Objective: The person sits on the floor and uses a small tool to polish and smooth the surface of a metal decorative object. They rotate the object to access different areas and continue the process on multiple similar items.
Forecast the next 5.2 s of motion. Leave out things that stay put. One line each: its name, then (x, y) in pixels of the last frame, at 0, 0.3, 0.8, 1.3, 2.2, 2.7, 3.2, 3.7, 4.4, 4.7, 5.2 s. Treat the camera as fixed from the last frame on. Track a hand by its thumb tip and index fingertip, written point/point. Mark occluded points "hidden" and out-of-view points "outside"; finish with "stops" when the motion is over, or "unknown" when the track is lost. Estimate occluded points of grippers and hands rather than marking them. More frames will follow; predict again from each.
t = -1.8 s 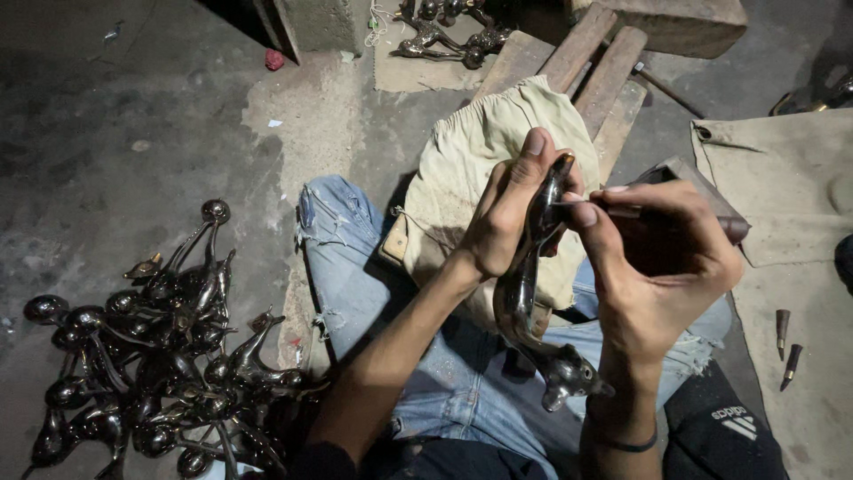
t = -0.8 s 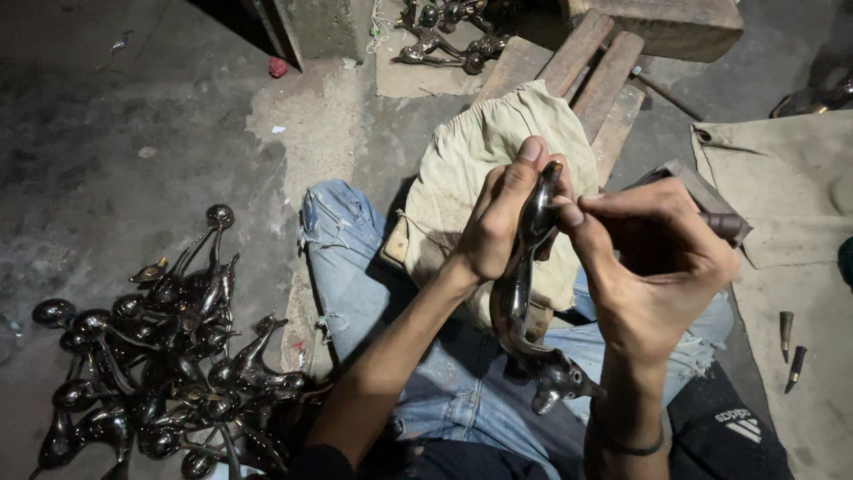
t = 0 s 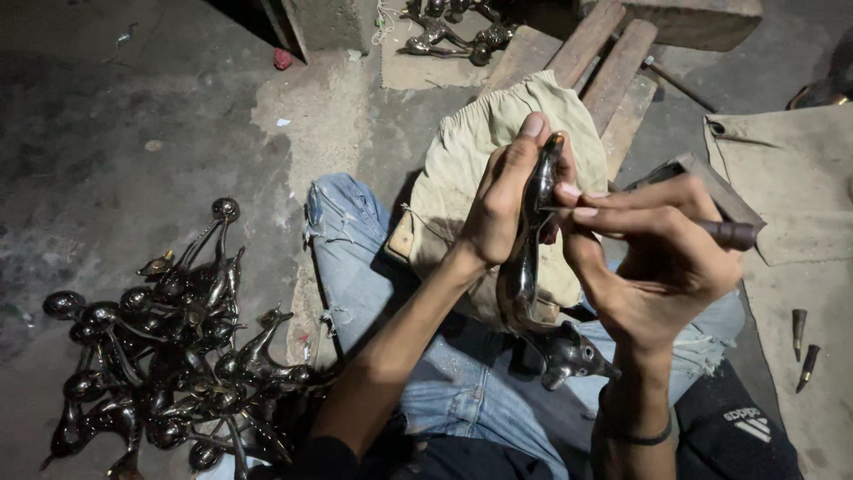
dark metal deer figurine: (525, 256) (525, 252) (523, 242) (517, 229) (523, 242) (530, 254) (526, 260) (521, 267) (524, 285) (522, 295) (521, 280)
wooden-handled scraping tool: (653, 224) (651, 212) (644, 216) (626, 218) (624, 245) (630, 261) (628, 272) (623, 279) (626, 292) (622, 303) (652, 310)
left hand: (521, 123)/(565, 174) (515, 129)/(558, 180) (513, 114)/(553, 170) (507, 98)/(546, 154) (512, 123)/(556, 165) (524, 130)/(567, 177) (522, 136)/(567, 179) (520, 141)/(566, 192) (528, 152)/(561, 211) (529, 161)/(557, 222) (517, 151)/(550, 206)
right hand: (572, 212)/(595, 205) (573, 202)/(595, 195) (558, 207)/(584, 198) (555, 197)/(589, 195) (550, 215)/(579, 216) (556, 232)/(584, 239) (551, 241)/(579, 249) (550, 265)/(572, 258) (553, 277)/(574, 270) (553, 293)/(571, 282) (583, 308)/(609, 299)

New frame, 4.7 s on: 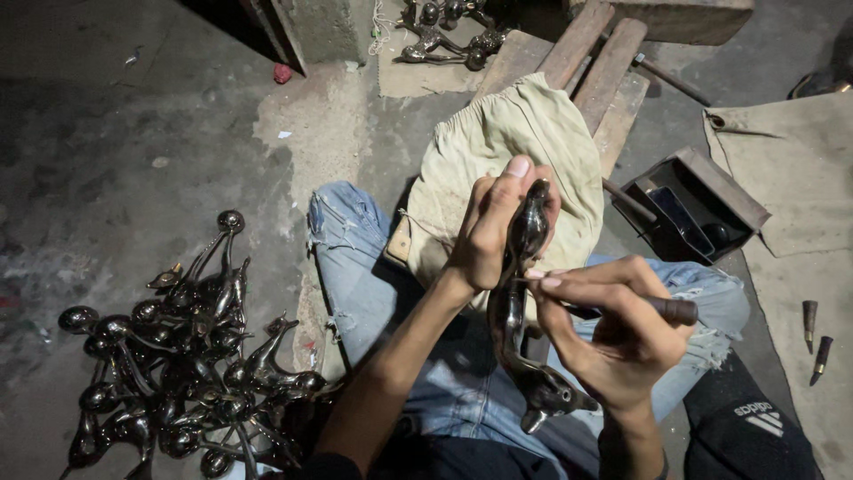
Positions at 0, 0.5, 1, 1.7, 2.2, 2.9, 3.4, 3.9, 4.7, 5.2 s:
dark metal deer figurine: (513, 293) (510, 279) (428, 280) (437, 284) (437, 286) (443, 278) (442, 277) (448, 275) (471, 223) (489, 205)
wooden-handled scraping tool: (610, 297) (639, 303) (464, 352) (448, 361) (449, 362) (470, 359) (474, 355) (493, 359) (527, 285) (527, 323)
left hand: (513, 162)/(545, 221) (502, 153)/(539, 205) (357, 202)/(409, 228) (376, 227)/(447, 234) (382, 245)/(462, 242) (361, 251)/(436, 225) (440, 271)/(437, 226) (453, 272)/(448, 230) (491, 237)/(476, 191) (514, 214)/(500, 168)
right hand: (544, 290)/(559, 279) (572, 304)/(597, 294) (454, 374)/(438, 369) (414, 375)/(414, 368) (415, 380)/(418, 366) (442, 367)/(446, 374) (442, 360)/(450, 370) (478, 364)/(459, 361) (489, 279)/(497, 270) (497, 326)/(501, 313)

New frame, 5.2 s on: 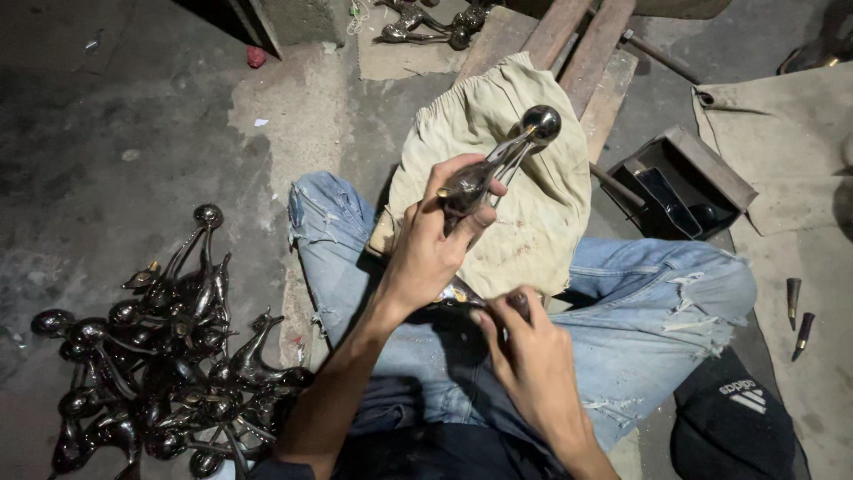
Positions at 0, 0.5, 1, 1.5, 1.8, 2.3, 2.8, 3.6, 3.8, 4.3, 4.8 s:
dark metal deer figurine: (471, 197) (500, 188) (491, 187) (490, 186) (489, 182) (482, 172) stops
wooden-handled scraping tool: (513, 317) (525, 339) (568, 307) (561, 352) (719, 351) (661, 195) (479, 59) (476, 66) (492, 79) (518, 95) (522, 95)
flat dark bar: (521, 341) (521, 341) (521, 341) (521, 341) (521, 341) (521, 341) hidden hidden hidden (680, 95) outside
left hand: (496, 207)/(481, 157) (524, 200)/(505, 148) (501, 224)/(493, 150) (500, 220)/(503, 149) (474, 218)/(491, 136) (450, 137)/(477, 79) (474, 113)/(494, 94) (482, 90)/(494, 73) (496, 90)/(512, 81) (516, 107)/(534, 98) (513, 112)/(535, 97)
right hand: (482, 321)/(486, 307) (476, 339)/(483, 323) (527, 308)/(536, 297) (533, 354)/(532, 338) (685, 330)/(676, 326) (625, 191)/(635, 138) (473, 57)/outside (525, 264)/(535, 234) (533, 252)/(540, 228) (652, 157)/(701, 101) (602, 79)/(631, 25)

